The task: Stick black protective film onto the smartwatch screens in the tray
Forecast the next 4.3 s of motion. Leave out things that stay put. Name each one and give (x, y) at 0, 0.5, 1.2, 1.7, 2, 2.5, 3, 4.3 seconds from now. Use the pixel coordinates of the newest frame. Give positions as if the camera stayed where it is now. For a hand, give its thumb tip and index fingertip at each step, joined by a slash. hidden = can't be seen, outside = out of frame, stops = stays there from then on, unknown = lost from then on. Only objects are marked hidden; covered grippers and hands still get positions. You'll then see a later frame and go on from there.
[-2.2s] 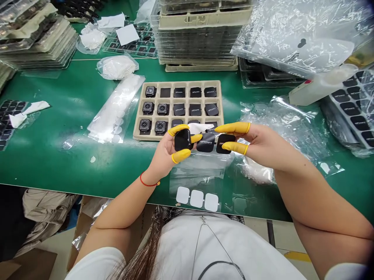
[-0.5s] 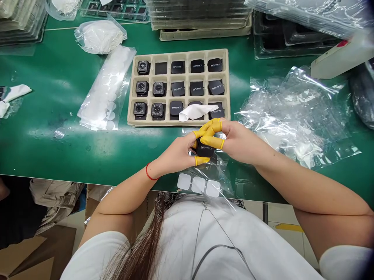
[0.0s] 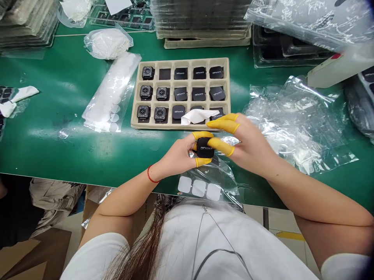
black smartwatch: (205, 148) (193, 97) (165, 73) stops
black smartwatch: (163, 93) (163, 93) (158, 93) (185, 132) (205, 147) (206, 150) (196, 138) (190, 129)
white wiping cloth: (198, 117) (198, 117) (198, 117) (198, 117) (198, 117) (198, 117) (185, 153) (203, 109)
clear plastic backing sheet: (219, 174) (208, 154) (204, 160) (213, 167) (222, 170) (222, 168) (212, 171) (207, 158)
black protective film: (205, 148) (193, 97) (165, 72) stops
black protective film: hidden (207, 137) (202, 144) (210, 147) (215, 149) (223, 153) hidden (213, 136)
left hand: (211, 161)/(212, 138) (206, 143)/(199, 124) (204, 151)/(209, 138) (204, 143)/(195, 117) (218, 161)/(206, 121) (216, 164)/(213, 141) (212, 157)/(207, 136) (193, 131)/(201, 127)
right hand: (206, 143)/(201, 132) (188, 92)/(189, 87) (158, 97)/(161, 93) (200, 134)/(186, 135) (206, 145)/(202, 132) (252, 112)/(249, 108) (202, 145)/(198, 149) (218, 132)/(211, 127)

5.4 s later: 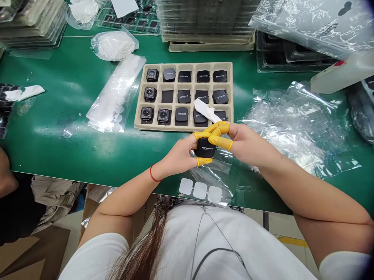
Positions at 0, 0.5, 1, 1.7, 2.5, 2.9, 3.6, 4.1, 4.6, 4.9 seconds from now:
black smartwatch: (205, 148) (204, 148) (205, 146) (166, 97) stops
black smartwatch: (150, 94) (150, 94) (150, 94) (150, 94) (180, 116) (207, 150) (200, 139) (194, 133) (188, 141) (202, 153)
white wiping cloth: (206, 111) (206, 111) (206, 111) (206, 111) (206, 111) (206, 111) (202, 123) (206, 106) stops
clear plastic backing sheet: (215, 173) (215, 173) (218, 178) (212, 158) (207, 154) (219, 172) (216, 163) (211, 159) (213, 172) (219, 173)
black protective film: (206, 148) (205, 148) (205, 146) (167, 97) stops
left hand: (212, 160)/(212, 139) (212, 160)/(213, 138) (212, 162)/(213, 140) (200, 145)/(204, 134) (202, 139)/(196, 121) (221, 161)/(215, 128) (211, 152)/(206, 130) (208, 144)/(197, 124) (200, 150)/(189, 127) (209, 159)/(214, 144)
right hand: (206, 140)/(205, 141) (206, 139)/(206, 141) (200, 151)/(197, 134) (166, 85)/(166, 87) (186, 117)/(177, 116) (208, 146)/(203, 146) (205, 129)/(204, 134) (216, 122)/(210, 115) (199, 152)/(190, 157) (198, 145)/(198, 141)

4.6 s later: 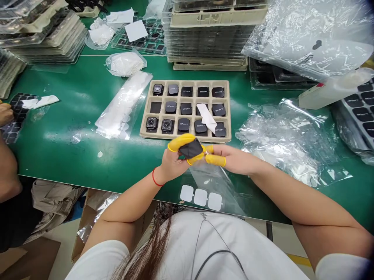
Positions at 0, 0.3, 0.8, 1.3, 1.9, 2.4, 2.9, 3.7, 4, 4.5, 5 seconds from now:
black smartwatch: (191, 149) (203, 160) (199, 148) (204, 151) (203, 151) (165, 100) (160, 103) (155, 107) stops
black smartwatch: (152, 124) (152, 124) (152, 124) (152, 124) (152, 124) (152, 124) (150, 126) (202, 150) (196, 145) (193, 154) (178, 159)
white wiping cloth: (207, 117) (207, 117) (207, 117) (207, 117) (207, 117) (207, 117) (207, 117) (207, 117) (207, 117) (187, 139) (258, 114)
clear plastic backing sheet: (213, 177) (219, 179) (215, 178) (214, 178) (213, 177) (117, 187) (96, 226) hidden hidden hidden hidden
black protective film: hidden hidden (211, 151) (205, 151) (204, 151) (165, 100) (160, 103) (155, 106) stops
left hand: (201, 157)/(191, 137) (209, 166)/(213, 152) (208, 161)/(207, 138) (210, 164)/(210, 141) (210, 163)/(209, 141) (106, 172)/(94, 153) (84, 217)/(84, 207) (211, 162)/(208, 140) (206, 157)/(200, 136) (203, 162)/(199, 142) (188, 172)/(187, 153)
right hand: (200, 159)/(192, 164) (199, 153)/(199, 149) (216, 141)/(217, 140) (208, 145)/(208, 146) (208, 146)/(208, 143) (165, 95)/(164, 95) (153, 127)/(152, 125) (231, 136)/(225, 135) (234, 120)/(232, 113) (191, 151)/(187, 152) (249, 125)/(248, 113)

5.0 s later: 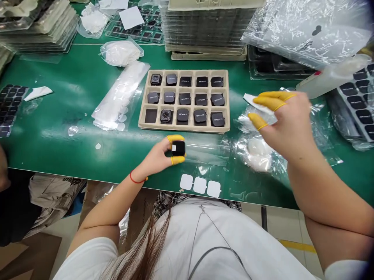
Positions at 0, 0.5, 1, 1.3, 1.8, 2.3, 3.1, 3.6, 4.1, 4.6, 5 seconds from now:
black smartwatch: (178, 148) (174, 141) (175, 136) (193, 130) (193, 133) (201, 147) (202, 144) (150, 115) stops
black smartwatch: (166, 116) (166, 116) (166, 116) (166, 116) (166, 116) (166, 116) (166, 116) (169, 116) (172, 117) (210, 144) (217, 141)
clear plastic backing sheet: (203, 165) (196, 157) (203, 160) (202, 160) (208, 158) (203, 176) (206, 178) (204, 176) (206, 175) (215, 175) (221, 169)
black protective film: (200, 185) (193, 175) (204, 142) (211, 142) (227, 147) (202, 147) (203, 145) (151, 116) stops
black protective film: (214, 189) (218, 178) (225, 146) (228, 139) (224, 157) (220, 173) (222, 174) (222, 168) (223, 167) (237, 166) (244, 161)
black protective film: (186, 182) (169, 173) (187, 142) (194, 146) hidden hidden hidden hidden hidden hidden hidden
left hand: (188, 160)/(187, 142) (187, 150)/(182, 134) (186, 149)/(175, 119) (201, 135)/(202, 124) (204, 142)/(199, 129) (207, 157)/(208, 136) (208, 158)/(209, 137) (203, 151)/(203, 143) (202, 146)/(204, 145) (221, 156)/(213, 125) (229, 153)/(224, 135)
right hand: (249, 112)/(248, 100) (225, 183)/(210, 184) (220, 148)/(217, 141) (219, 140)/(212, 134) (220, 136)/(219, 139) (205, 140)/(204, 140) (202, 147)/(201, 133) (152, 105)/(151, 106) (171, 120)/(169, 115) (212, 143)/(208, 136) (253, 125)/(248, 125)

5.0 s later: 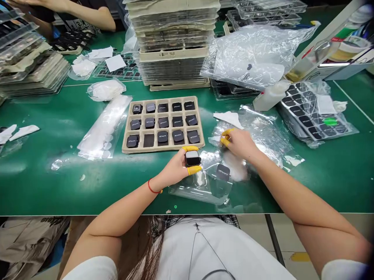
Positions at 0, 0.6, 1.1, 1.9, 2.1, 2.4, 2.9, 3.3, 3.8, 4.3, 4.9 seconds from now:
black smartwatch: (192, 158) (185, 158) (175, 147) (178, 149) (188, 158) (190, 163) (191, 163) (191, 163) (193, 162) (157, 132) (149, 139)
white wiping cloth: (228, 118) (179, 159) (195, 133) stops
clear plastic backing sheet: (202, 184) (196, 189) (195, 170) (195, 169) (192, 187) (194, 191) (195, 189) (195, 189) (198, 194) (189, 190) (185, 185)
black protective film: (223, 173) (216, 163) (211, 155) (203, 153) (200, 153) (193, 162) (192, 162) (192, 163) (193, 162) (157, 132) (149, 139)
left hand: (202, 168)/(198, 152) (197, 168)/(194, 151) (186, 155)/(181, 138) (186, 153)/(186, 148) (196, 168)/(193, 150) (197, 172)/(196, 154) (196, 173)/(197, 152) (197, 173)/(197, 153) (199, 175)/(199, 156) (186, 165)/(186, 155) (180, 159)/(182, 152)
right hand: (223, 139)/(219, 139) (188, 159)/(187, 163) (208, 151)/(202, 143) (216, 145)/(216, 149) (202, 144)/(202, 146) (191, 154)/(192, 155) (192, 155)/(191, 157) (193, 154)/(191, 157) (185, 166)/(182, 155) (157, 129)/(155, 128) (138, 112)/(140, 111)

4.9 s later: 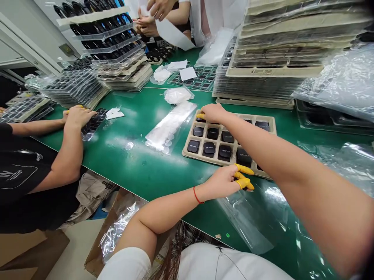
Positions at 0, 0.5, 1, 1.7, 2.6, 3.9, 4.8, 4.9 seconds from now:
black smartwatch: (201, 117) (226, 135) (254, 187) (246, 178) (238, 175) (252, 181) (249, 181) (248, 181)
white wiping cloth: (282, 162) (282, 162) (282, 162) (272, 172) (268, 161) stops
clear plastic backing sheet: (251, 218) (257, 205) (266, 230) (260, 213) (273, 209) (271, 223) stops
left hand: (249, 184)/(252, 176) (247, 163)/(233, 150) (277, 206)/(264, 172) (257, 194)/(251, 170) (251, 185)/(238, 164) (261, 196)/(255, 172) stops
right hand: (202, 119)/(202, 118) (224, 141)/(218, 138) (264, 187)/(258, 184) (260, 168)/(258, 169) (250, 201)/(236, 179) (261, 177)/(259, 175) stops

